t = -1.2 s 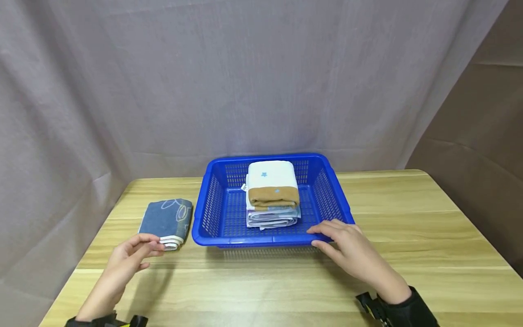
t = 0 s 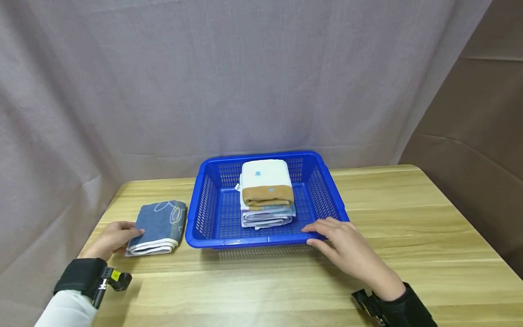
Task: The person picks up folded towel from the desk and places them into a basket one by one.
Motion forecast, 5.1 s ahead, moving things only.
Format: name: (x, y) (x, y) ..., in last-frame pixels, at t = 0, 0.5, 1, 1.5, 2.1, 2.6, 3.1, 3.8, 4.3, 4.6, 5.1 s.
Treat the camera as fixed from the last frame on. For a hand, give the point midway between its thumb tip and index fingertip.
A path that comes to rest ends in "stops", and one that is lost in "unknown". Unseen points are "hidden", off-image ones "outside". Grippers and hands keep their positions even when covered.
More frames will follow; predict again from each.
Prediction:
folded blue patterned towel: (158, 226) (160, 234) (163, 249) (168, 270) (183, 292) (207, 300) (234, 302) (256, 304) (273, 304) stops
left hand: (149, 228) (152, 236) (153, 253) (156, 274) (169, 296) (190, 306) (213, 309) (234, 308) (247, 311) (244, 304) (237, 298)

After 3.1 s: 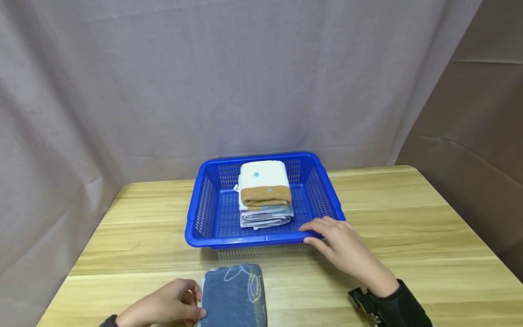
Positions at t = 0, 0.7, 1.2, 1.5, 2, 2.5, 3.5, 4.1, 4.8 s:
folded blue patterned towel: (233, 300) (255, 301) (271, 301) (273, 303) (273, 303) (273, 303) (274, 299) stops
left hand: (213, 307) (233, 306) (246, 308) (242, 301) (235, 296) (243, 295) (259, 299) (256, 304) (255, 303)
right hand: (309, 234) (309, 234) (309, 234) (317, 228) (354, 255) (306, 296) (289, 294) (291, 292) (294, 291)

